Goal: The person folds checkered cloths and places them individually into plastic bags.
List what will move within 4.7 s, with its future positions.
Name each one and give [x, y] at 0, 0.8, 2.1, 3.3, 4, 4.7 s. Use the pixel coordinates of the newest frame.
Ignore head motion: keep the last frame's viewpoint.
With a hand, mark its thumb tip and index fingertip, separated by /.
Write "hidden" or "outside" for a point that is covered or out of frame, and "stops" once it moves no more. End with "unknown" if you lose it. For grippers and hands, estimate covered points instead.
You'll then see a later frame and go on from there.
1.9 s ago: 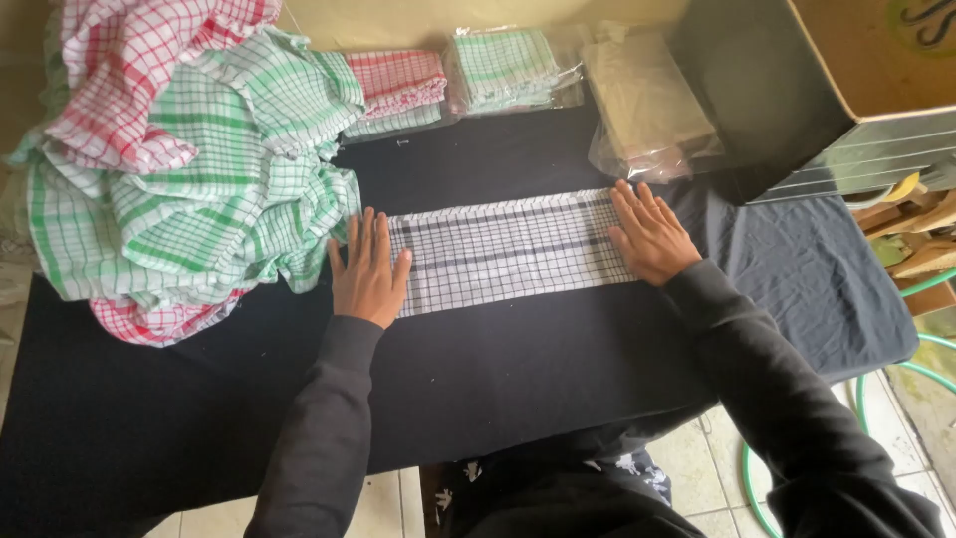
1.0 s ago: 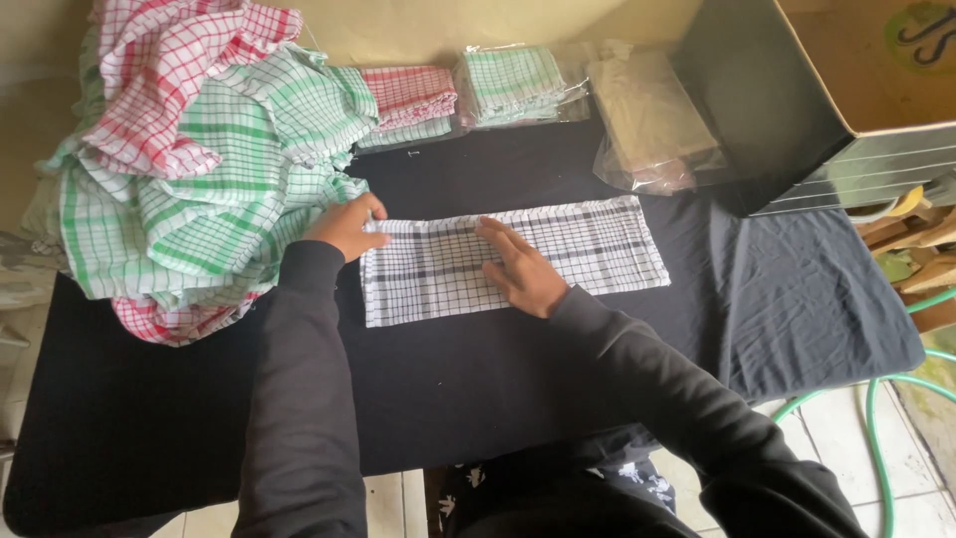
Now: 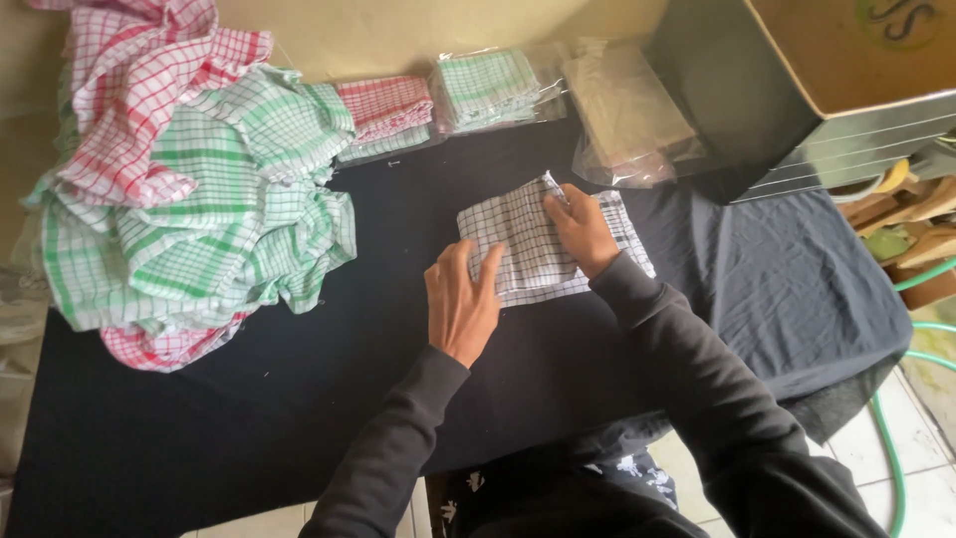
black-and-white checkered cloth: [541, 242] [555, 248] [527, 259] [524, 257] [525, 254] [541, 236]
left hand: [488, 286]/[498, 246] [486, 288]/[495, 255] [469, 228]/[474, 207] [478, 227]/[440, 206] [472, 223]/[448, 188] [566, 290]/[549, 233]
right hand: [549, 199]/[542, 206] [597, 213]/[619, 226] [572, 219]/[582, 203] [499, 230]/[486, 199] [501, 228]/[494, 202] [543, 222]/[538, 223]

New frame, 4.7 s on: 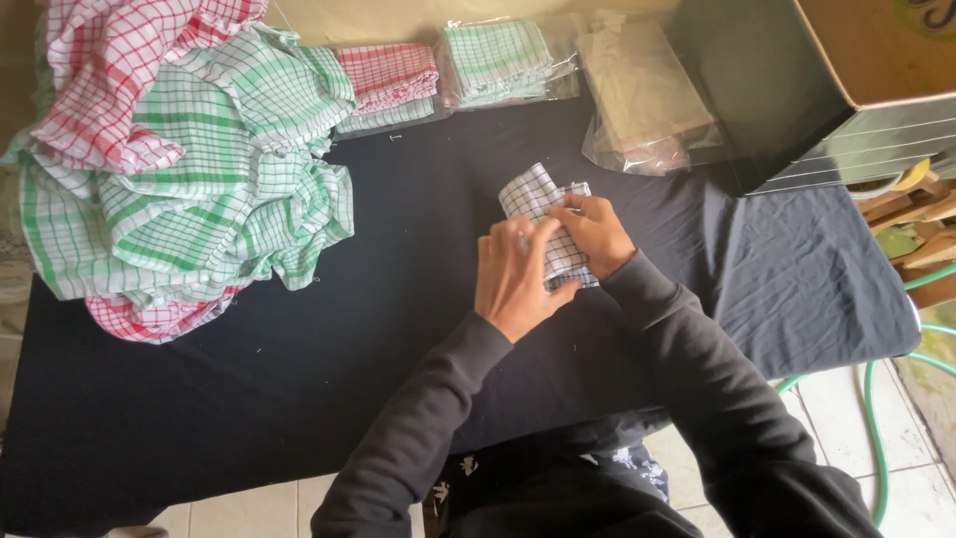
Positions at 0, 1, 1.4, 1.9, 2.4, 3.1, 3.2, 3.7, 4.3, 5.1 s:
black-and-white checkered cloth: [548, 224] [565, 233] [563, 231] [563, 240] stops
clear plastic bag: hidden hidden hidden hidden hidden [710, 46] [688, 68] [538, 188] [509, 202] [451, 204]
left hand: [570, 281]/[557, 222] [561, 290]/[568, 262] [587, 312]/[582, 273] [587, 323]/[591, 272] [550, 264]/[556, 239] [525, 248]/[529, 234] [518, 243]/[522, 230] [472, 214]/[420, 163] [409, 205]/[450, 172] [453, 201]/[456, 211]
right hand: [550, 208]/[544, 209] [584, 229]/[602, 231] [545, 261]/[525, 228] [556, 236]/[532, 210] [638, 156]/[649, 119] [665, 127]/[727, 60] [670, 132]/[705, 83] [605, 152]/[590, 146] [563, 191]/[561, 193] [491, 299]/[483, 278]

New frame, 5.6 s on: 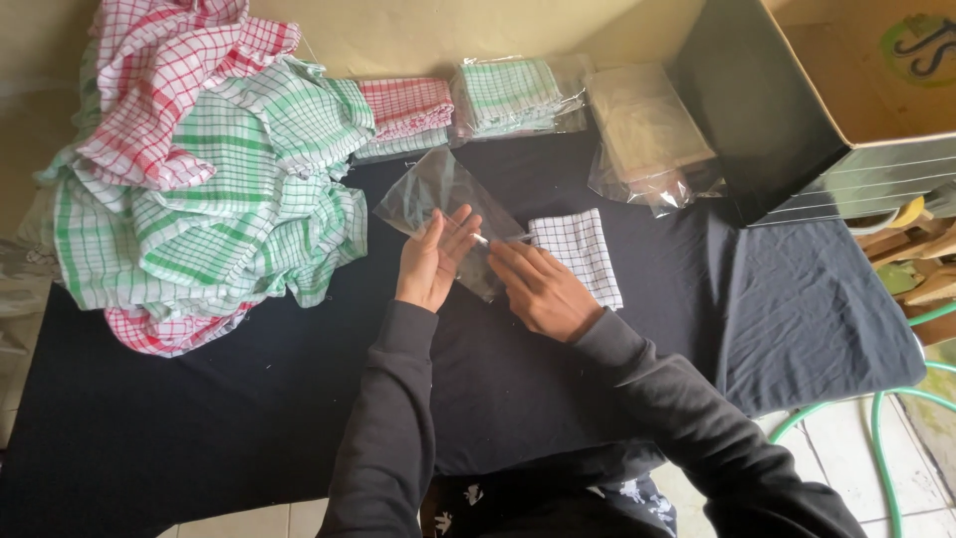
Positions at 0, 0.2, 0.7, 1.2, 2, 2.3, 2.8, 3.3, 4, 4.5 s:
clear plastic bag: [451, 221] [450, 220] [448, 214] [471, 194] [446, 235] [440, 251] [442, 261] [469, 239] [426, 223] [418, 222]
left hand: [440, 211]/[452, 221] [440, 211]/[448, 224] [444, 210]/[443, 222] [412, 210]/[427, 189] [365, 257]/[433, 180] [356, 244]/[440, 185] [389, 231]/[466, 192] [422, 259]/[456, 188] [390, 214]/[378, 179] [409, 216]/[374, 178]
right hand: [512, 284]/[490, 260] [511, 283]/[488, 257] [509, 252]/[516, 256] [532, 247]/[508, 222] [524, 303]/[464, 272] [534, 298]/[482, 292] [472, 294]/[456, 268] [476, 284]/[460, 246] [569, 228]/[560, 210] [567, 247]/[607, 248]

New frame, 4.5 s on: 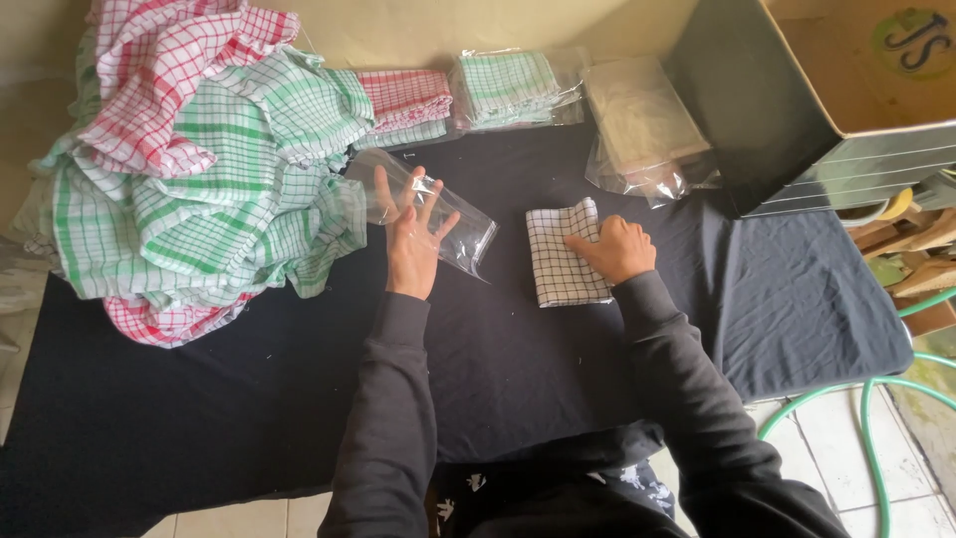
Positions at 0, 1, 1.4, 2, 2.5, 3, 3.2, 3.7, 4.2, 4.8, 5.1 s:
black-and-white checkered cloth: [569, 254] [521, 275] [514, 273] [520, 279] [530, 281] [533, 277] [532, 277] [536, 273] [537, 269] [526, 259] [529, 251]
clear plastic bag: [420, 211] [431, 208] [444, 200] [479, 191] [476, 189] [487, 187] [485, 187] [490, 187] [482, 185] [464, 187] [467, 185]
left hand: [411, 204]/[375, 167] [424, 220]/[389, 170] [429, 210]/[435, 173] [479, 234]/[502, 181] [514, 233]/[504, 193] [519, 258]/[508, 201] [513, 256]/[504, 196] [521, 250]/[516, 203] [518, 249]/[512, 190] [504, 246]/[497, 196] [505, 238]/[503, 208]
right hand: [566, 237]/[605, 239] [522, 236]/[515, 247] [515, 234]/[507, 251] [519, 232]/[506, 258] [517, 223]/[514, 257] [525, 224]/[531, 256] [526, 220]/[530, 256] [528, 218]/[527, 248] [541, 203]/[532, 240] [529, 228]/[521, 244] [532, 212]/[522, 232]

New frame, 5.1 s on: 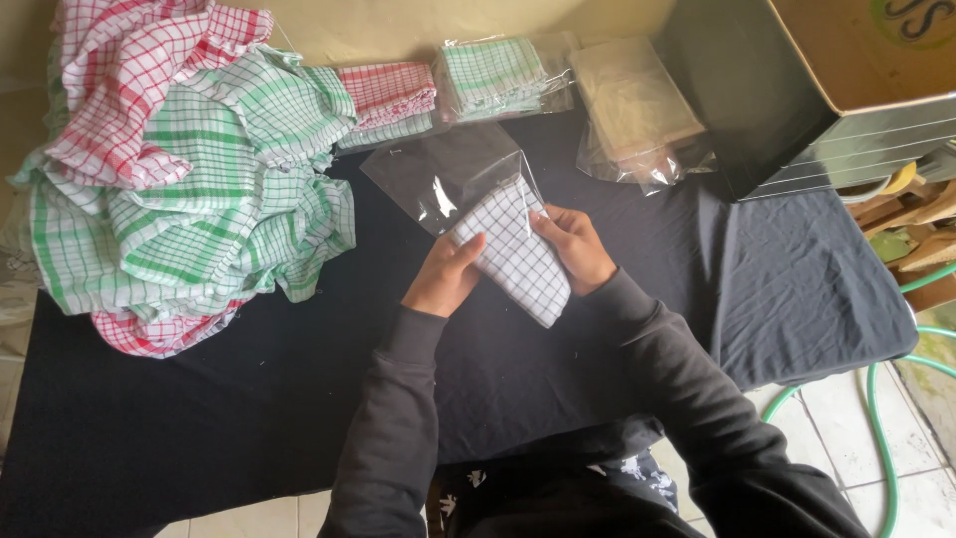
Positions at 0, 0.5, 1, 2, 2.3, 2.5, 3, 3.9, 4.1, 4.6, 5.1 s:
black-and-white checkered cloth: [512, 251] [489, 237] [465, 231] [450, 237] [457, 230] [447, 237] [447, 238] [466, 243] stops
clear plastic bag: [451, 182] [441, 196] [437, 210] [423, 209] [435, 206] [425, 213] [431, 216] [455, 218] [459, 218] [450, 222] [450, 225]
left hand: [493, 235]/[491, 204] [460, 213]/[470, 204] [440, 214]/[449, 208] [423, 209]/[464, 191] [423, 207]/[453, 187] [407, 210]/[437, 183] [405, 206]/[448, 181] [446, 202]/[469, 183] [454, 200]/[472, 178] [440, 196]/[465, 178] [437, 203]/[463, 182]
right hand: [519, 208]/[510, 228] [519, 232]/[529, 219] [506, 268]/[501, 231] [482, 268]/[449, 244] [486, 261]/[458, 234] [470, 275]/[454, 235] [482, 274]/[448, 238] [481, 263]/[471, 197] [484, 262]/[471, 201] [480, 262]/[470, 205] [489, 267]/[469, 215]

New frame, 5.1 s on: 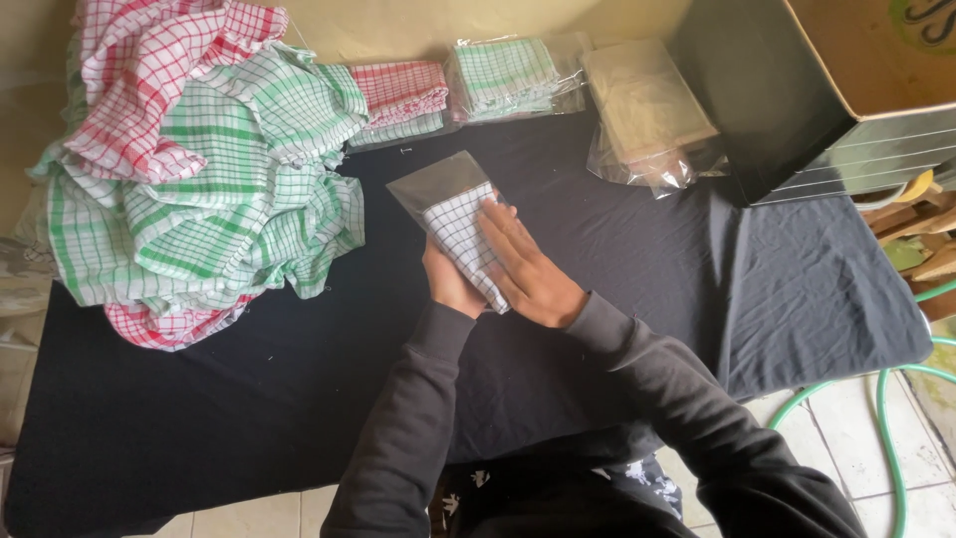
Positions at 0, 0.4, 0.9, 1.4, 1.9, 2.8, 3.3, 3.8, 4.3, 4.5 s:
black-and-white checkered cloth: [472, 242] [446, 236] [460, 221] [470, 220] [465, 230] [513, 207] [505, 207] [508, 206] [514, 212] [506, 230]
clear plastic bag: [459, 224] [440, 227] [459, 227] [468, 225] [464, 235] [520, 213] [512, 213] [515, 212] [523, 215] [520, 232]
left hand: [446, 202]/[472, 182] [417, 200]/[441, 177] [425, 196]/[459, 187] [430, 197]/[466, 187] [424, 198]/[463, 188] [456, 203]/[468, 180] [480, 207]/[475, 182] [489, 221]/[471, 195] [384, 205]/[464, 185] [437, 211]/[468, 195]
right hand: [497, 267]/[478, 215] [501, 285]/[462, 245] [493, 266]/[469, 233] [486, 278]/[481, 220] [488, 268]/[465, 238] [511, 227]/[510, 204] [519, 222]/[510, 215] [524, 212]/[519, 208] [523, 216]/[523, 217] [526, 236]/[525, 231]

